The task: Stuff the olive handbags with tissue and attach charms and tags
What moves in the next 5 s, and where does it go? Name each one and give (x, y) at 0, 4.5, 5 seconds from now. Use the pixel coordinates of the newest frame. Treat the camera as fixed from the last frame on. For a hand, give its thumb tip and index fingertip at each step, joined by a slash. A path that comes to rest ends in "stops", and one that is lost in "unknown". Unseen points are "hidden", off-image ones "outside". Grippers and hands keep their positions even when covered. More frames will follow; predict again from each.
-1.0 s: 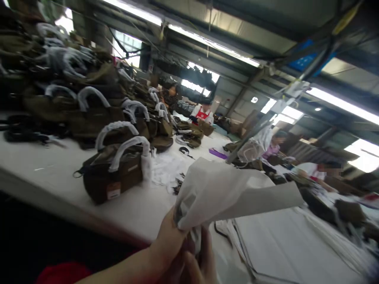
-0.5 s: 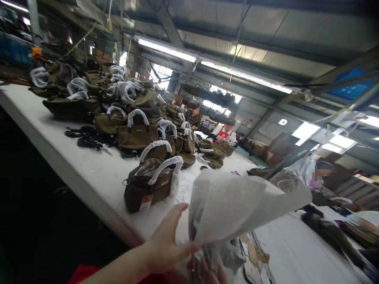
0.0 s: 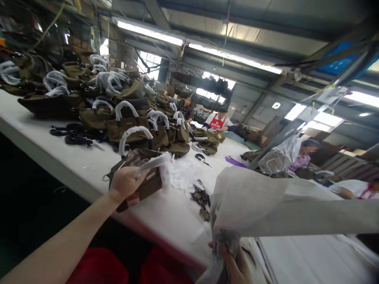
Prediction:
olive handbag with white-wrapped handles and hang tag: (139, 180) hidden outside
white tissue paper sheet: (261, 209) outside (120, 271)
right hand: (223, 240)/(218, 235) outside outside

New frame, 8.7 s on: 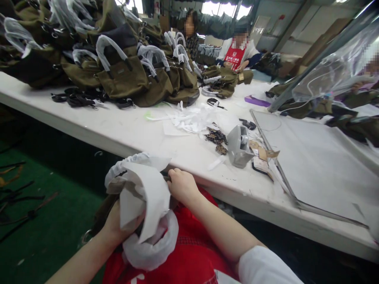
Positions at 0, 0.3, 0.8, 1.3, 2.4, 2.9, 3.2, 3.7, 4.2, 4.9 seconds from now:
olive handbag with white-wrapped handles and hang tag: (127, 211) (120, 207) (132, 207) (142, 208) (143, 206) (143, 203) (139, 200) (128, 195) (131, 194) (136, 186)
white tissue paper sheet: hidden hidden hidden (147, 206) (147, 201) (141, 204) (138, 199) (120, 178) (132, 175) (147, 180)
right hand: (169, 181)/(170, 179) (155, 179)/(160, 186) (162, 195)/(158, 182) (156, 205)/(160, 203) (176, 203)/(176, 204) (152, 204)/(153, 195) (154, 198)/(148, 190) (145, 194)/(145, 180) (155, 193)/(151, 181) (143, 217)/(145, 198)

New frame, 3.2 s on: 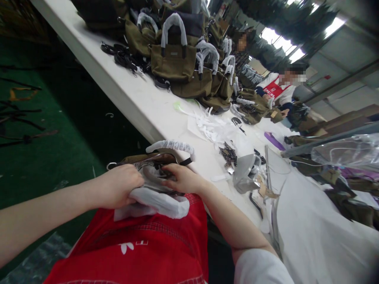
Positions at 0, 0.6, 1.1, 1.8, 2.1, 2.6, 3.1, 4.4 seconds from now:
olive handbag with white-wrapped handles and hang tag: (152, 177) (144, 168) (147, 168) (159, 164) (165, 163) (156, 159) (156, 164) (154, 179)
white tissue paper sheet: (151, 175) (143, 149) (154, 151) (170, 163) (173, 162) hidden hidden hidden
left hand: (138, 194)/(136, 193) (134, 163)/(134, 155) (134, 154)/(134, 139) (159, 168)/(163, 171) (170, 179)/(168, 180) (173, 181)/(167, 172) (173, 174)/(165, 177) (121, 166)/(117, 167)
right hand: (165, 181)/(161, 171) (160, 174)/(162, 161) (166, 177)/(165, 165) (155, 194)/(160, 178) (190, 179)/(187, 177) (185, 172)/(180, 171) (181, 178)/(182, 187) (185, 188)/(187, 202)

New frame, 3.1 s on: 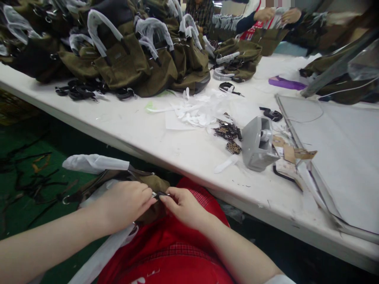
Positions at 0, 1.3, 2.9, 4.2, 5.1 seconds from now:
olive handbag with white-wrapped handles and hang tag: (121, 197) (126, 216) (166, 166) (169, 159) (129, 191)
left hand: (151, 197)/(145, 203) (80, 220)/(81, 221) (143, 129)/(139, 137) (139, 143)/(144, 147) (91, 193)/(99, 179)
right hand: (161, 198)/(168, 207) (166, 211)/(180, 224) (213, 130)/(213, 128) (205, 155)/(209, 146) (173, 196)/(174, 176)

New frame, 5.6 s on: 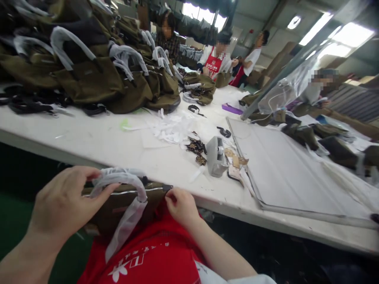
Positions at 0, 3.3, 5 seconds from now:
olive handbag with white-wrapped handles and hang tag: (126, 207) (103, 217) hidden
left hand: (113, 185)/(105, 171) (96, 172)/(99, 188) unknown
right hand: (165, 200)/(165, 198) (153, 187)/(147, 187) unknown

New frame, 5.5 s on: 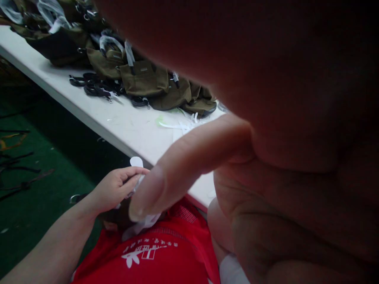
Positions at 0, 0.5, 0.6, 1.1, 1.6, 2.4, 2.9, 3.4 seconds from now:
olive handbag with white-wrapped handles and hang tag: hidden (132, 204) (129, 204) (119, 211) (118, 212) (121, 211) stops
small white tie strip: hidden (136, 163) (134, 160) (133, 182) (137, 180) (138, 184) (138, 193) (146, 182)

